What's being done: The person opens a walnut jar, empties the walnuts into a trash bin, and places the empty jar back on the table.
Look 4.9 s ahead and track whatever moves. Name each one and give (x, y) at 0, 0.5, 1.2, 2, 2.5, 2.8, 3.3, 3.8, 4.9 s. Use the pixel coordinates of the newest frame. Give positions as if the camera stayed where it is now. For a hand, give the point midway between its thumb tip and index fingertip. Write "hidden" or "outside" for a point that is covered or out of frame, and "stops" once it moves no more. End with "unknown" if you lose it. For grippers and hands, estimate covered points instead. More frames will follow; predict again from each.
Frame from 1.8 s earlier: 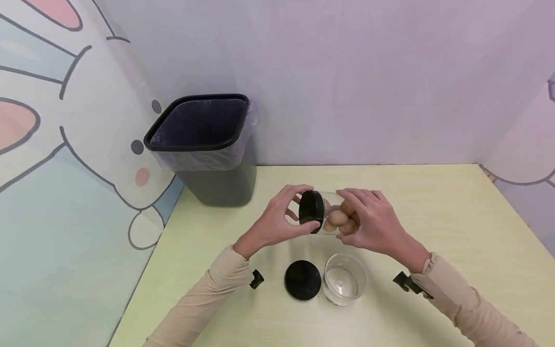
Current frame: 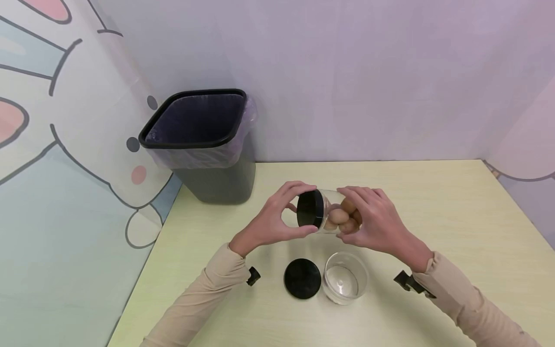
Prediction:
clear plastic jar: (339, 211) (338, 211) (337, 211) (333, 209) (334, 207) (335, 206) (337, 203) (340, 202) (346, 198)
black round jar lid: (310, 209) (310, 210) (308, 210) (297, 210) (295, 207) (293, 208) (291, 206) (289, 207) (299, 215)
bunch of brown walnuts: (343, 215) (341, 215) (340, 215) (337, 212) (339, 210) (341, 209) (345, 208) (348, 207) (354, 202)
left hand: (316, 211) (315, 209) (313, 218) (303, 211) (302, 210) (300, 210) (298, 207) (297, 207) (309, 215)
right hand: (341, 214) (340, 215) (339, 214) (338, 212) (341, 211) (343, 211) (347, 208) (351, 208) (356, 203)

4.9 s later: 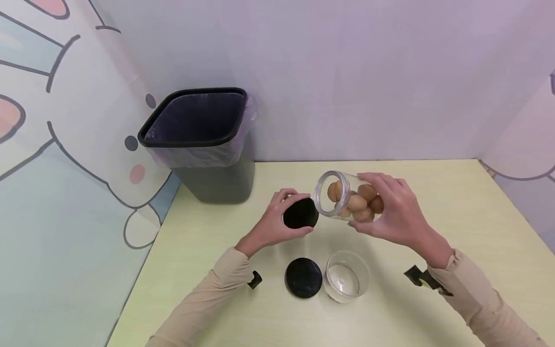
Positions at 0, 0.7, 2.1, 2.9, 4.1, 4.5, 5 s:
clear plastic jar: (349, 198) (347, 194) (348, 190) (343, 187) (334, 174) (332, 168) (326, 159)
black round jar lid: (301, 214) (302, 220) (309, 233) (307, 239) (304, 241) stops
bunch of brown walnuts: (356, 201) (356, 197) (357, 194) (351, 190) (342, 179) (340, 173) (333, 164)
left hand: (311, 215) (313, 222) (317, 235) (318, 242) (311, 235) (296, 217) (266, 195)
right hand: (359, 202) (358, 199) (358, 195) (353, 190) (344, 178) (343, 172) (336, 163)

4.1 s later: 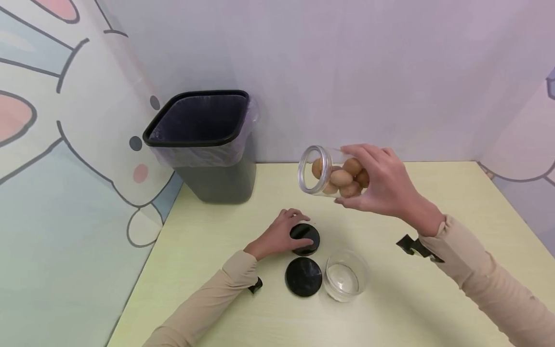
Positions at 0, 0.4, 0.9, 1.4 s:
clear plastic jar: (334, 173) (332, 167) (326, 158) (316, 150)
bunch of brown walnuts: (341, 177) (339, 171) (333, 163) (323, 154)
left hand: (312, 234) (297, 216) (267, 194) (238, 183)
right hand: (344, 177) (342, 171) (335, 162) (325, 152)

